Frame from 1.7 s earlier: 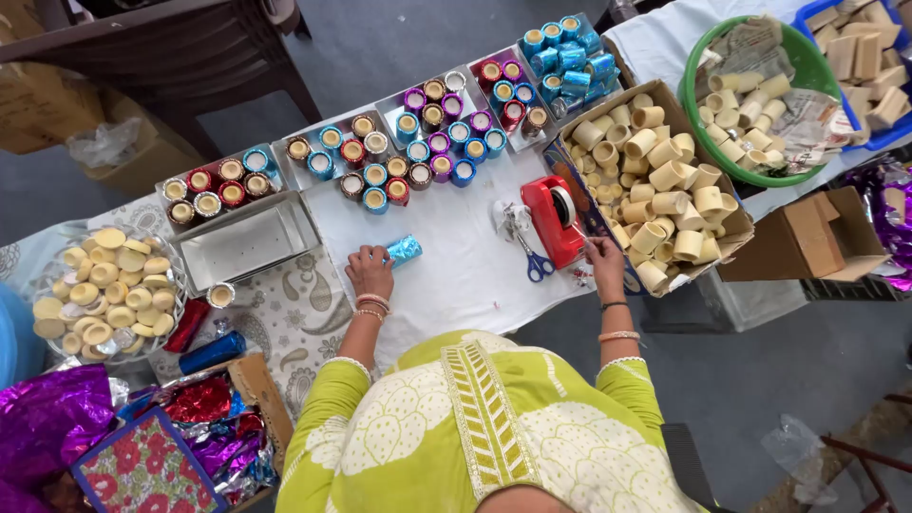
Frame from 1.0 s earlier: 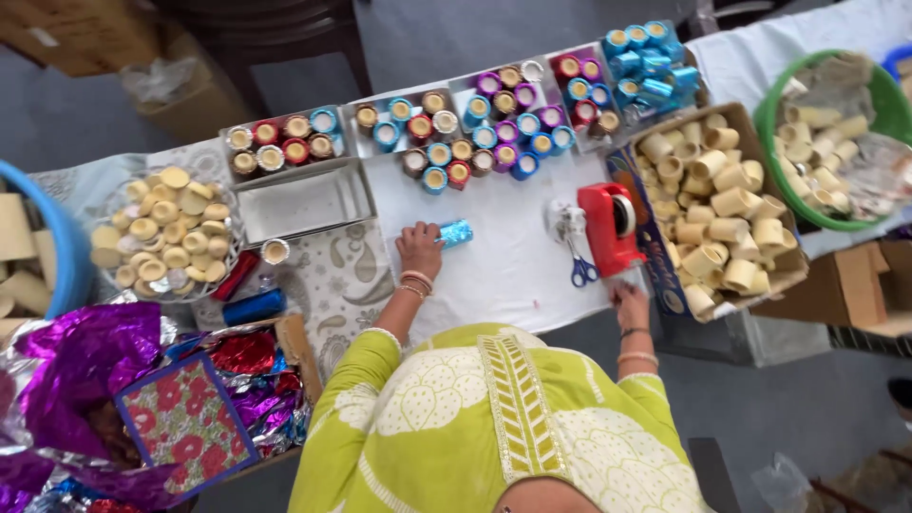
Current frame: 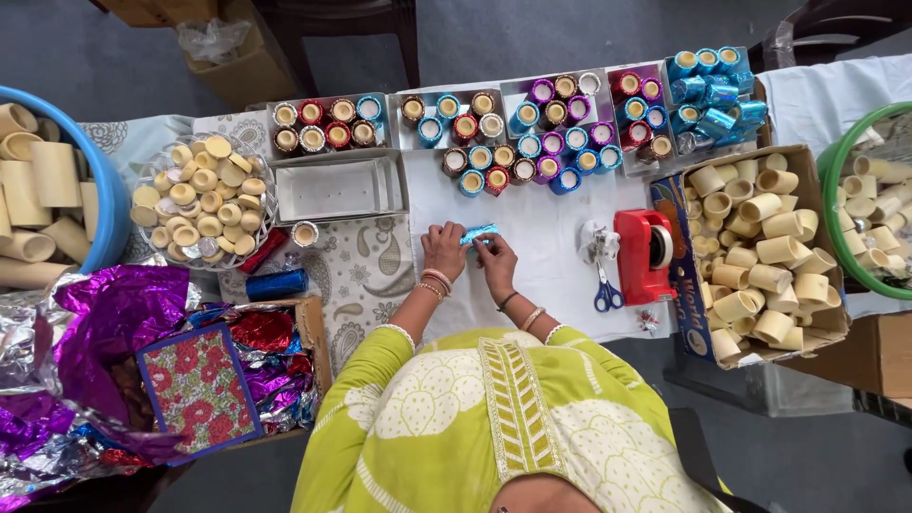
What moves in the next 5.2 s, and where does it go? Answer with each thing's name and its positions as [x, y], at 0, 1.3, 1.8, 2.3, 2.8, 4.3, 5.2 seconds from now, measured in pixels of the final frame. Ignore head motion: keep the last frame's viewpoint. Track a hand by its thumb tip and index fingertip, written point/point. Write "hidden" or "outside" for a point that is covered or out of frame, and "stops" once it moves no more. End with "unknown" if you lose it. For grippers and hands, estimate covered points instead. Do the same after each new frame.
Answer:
blue foil-wrapped bamboo cylinder: [479, 235] [476, 241] [476, 241] [471, 244] [469, 248] stops
right hand: [475, 240]/[476, 238] [486, 254]/[498, 239] [484, 254]/[494, 236] [483, 248]/[491, 230] [479, 248]/[481, 228] [472, 249]/[462, 236] [480, 257]/[472, 253]

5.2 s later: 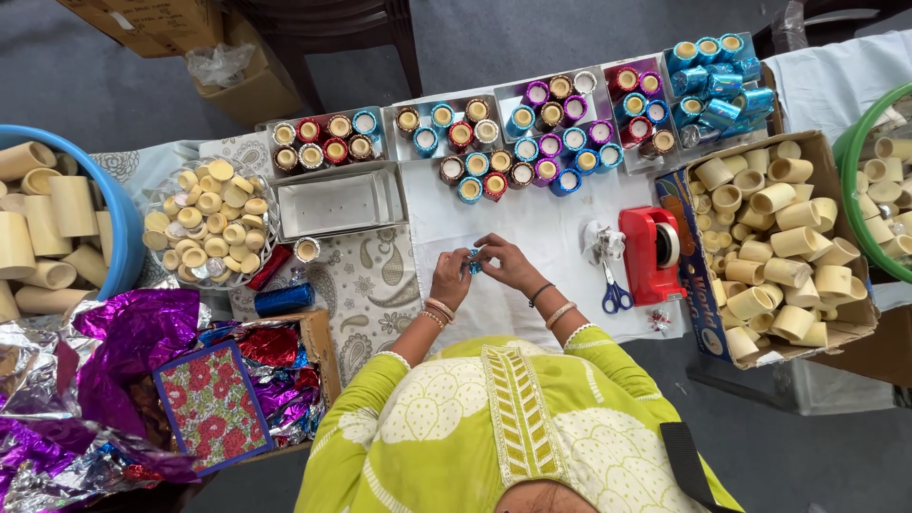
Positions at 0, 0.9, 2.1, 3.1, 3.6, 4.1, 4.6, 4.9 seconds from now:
left hand: [467, 266]/[469, 252] [459, 271]/[471, 254] [463, 283]/[472, 257] stops
right hand: [481, 264]/[473, 260] [478, 262]/[474, 249] [676, 262]/[681, 264] [675, 283]/[689, 281] [654, 292]/[659, 293] [491, 258]/[492, 258] [474, 251]/[478, 248] [473, 255]/[485, 237]

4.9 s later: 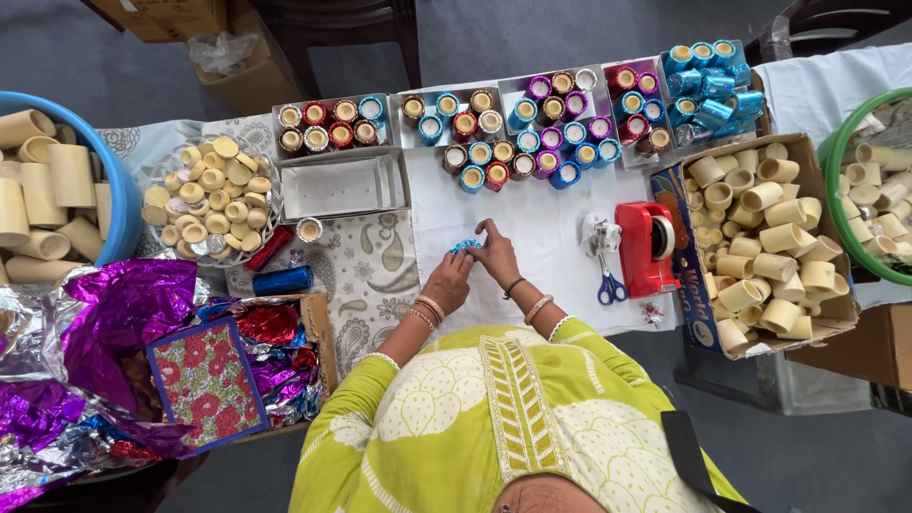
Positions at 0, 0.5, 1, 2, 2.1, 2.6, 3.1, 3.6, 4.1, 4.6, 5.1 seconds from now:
left hand: [462, 279]/[469, 256] [457, 270]/[466, 243] [473, 246]/[468, 221] [472, 264]/[477, 236] [469, 265]/[477, 237] [471, 256]/[473, 234] [471, 249]/[479, 230] [474, 250]/[471, 238] [471, 251]/[473, 249] [470, 255]/[476, 252] [468, 259]/[478, 250]
right hand: [467, 248]/[480, 231] [471, 243]/[484, 239] [506, 233]/[493, 237] [485, 241]/[484, 233] [485, 235]/[486, 232] [493, 267]/[480, 249] [481, 254]/[480, 246] [486, 250]/[488, 229] [484, 253]/[483, 243] [485, 247]/[484, 240] [486, 243]/[485, 235]

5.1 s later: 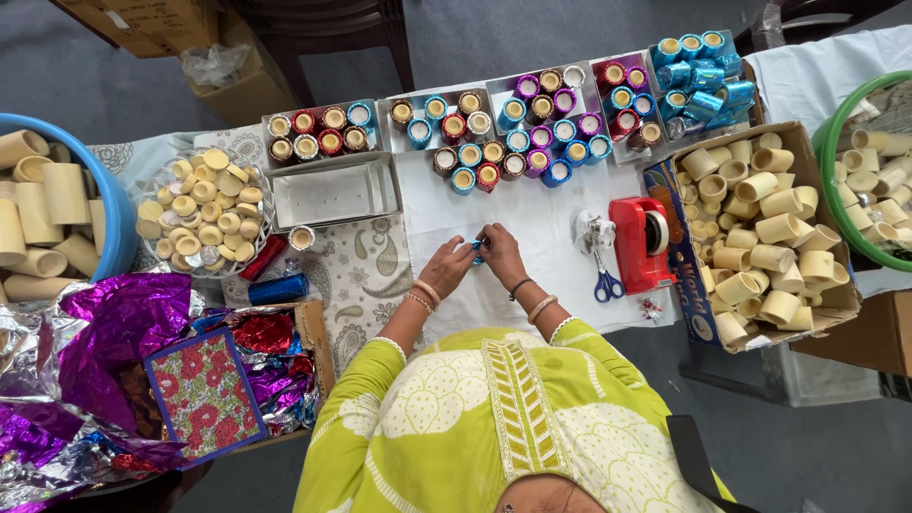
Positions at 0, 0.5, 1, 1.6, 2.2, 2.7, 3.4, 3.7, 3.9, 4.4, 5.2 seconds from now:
right hand: [483, 245]/[481, 237] [488, 267]/[480, 256] [485, 266]/[480, 251] [481, 267]/[476, 251] [490, 266]/[479, 250] [485, 260]/[482, 257] [483, 263]/[481, 255] [482, 263]/[480, 256] [480, 259]/[479, 254] [483, 264]/[480, 254] [484, 262]/[480, 246]

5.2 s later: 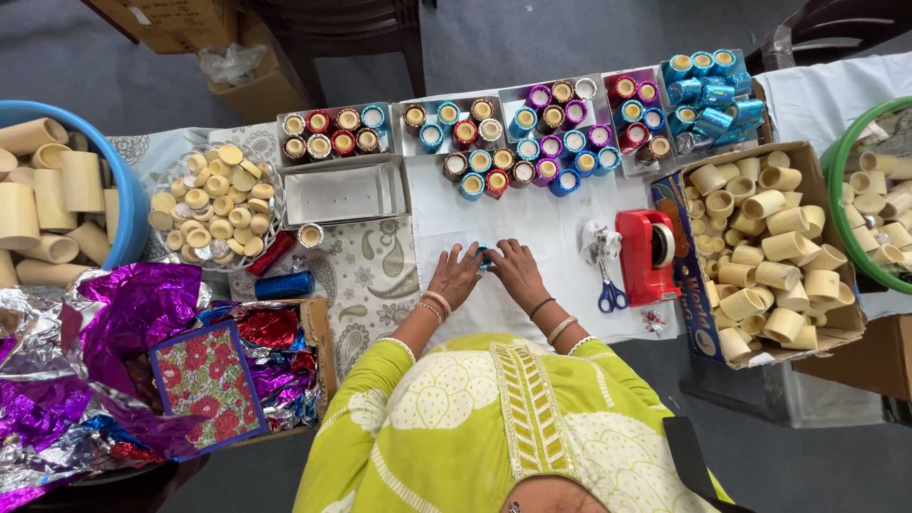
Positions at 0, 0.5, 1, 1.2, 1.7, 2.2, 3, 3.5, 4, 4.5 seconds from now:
right hand: [491, 268]/[487, 253] [497, 262]/[484, 252] [485, 248]/[484, 245] [484, 251]/[484, 239] [492, 268]/[487, 260] [491, 271]/[487, 256] [489, 269]/[485, 259] [490, 269]/[486, 258] stops

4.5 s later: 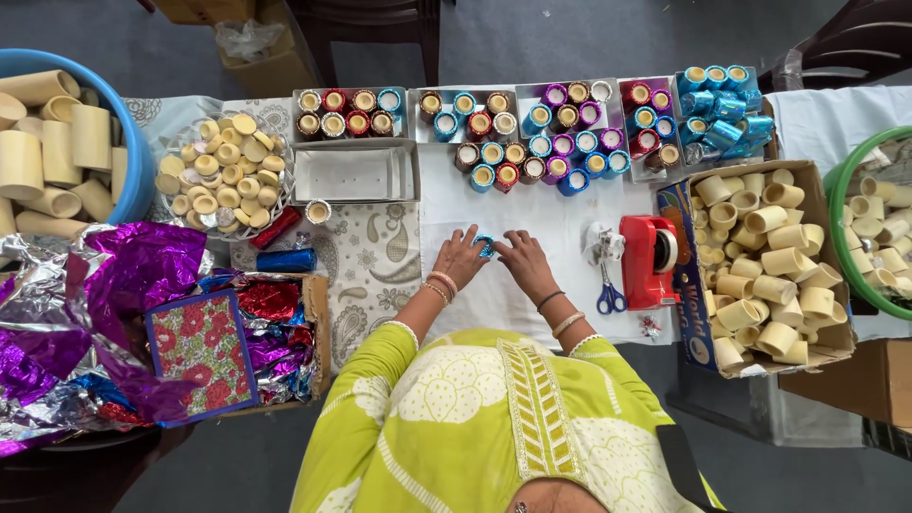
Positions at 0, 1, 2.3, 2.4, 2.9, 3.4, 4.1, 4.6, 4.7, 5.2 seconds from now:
small round wooden lid: hidden hidden hidden hidden hidden hidden [456, 243] [482, 249] stops
left hand: [486, 261]/[484, 245] [485, 263]/[485, 244] [334, 227]/[309, 203] [324, 227]/[296, 209] [264, 212]/[261, 207] [252, 217]/[250, 206] [453, 239]/[457, 233] [479, 243]/[480, 240] stops
right hand: [500, 259]/[494, 245] [489, 265]/[486, 248] [482, 265]/[484, 257] [481, 265]/[483, 258] [482, 264]/[482, 257] [484, 262]/[484, 254] [484, 254]/[485, 247] stops

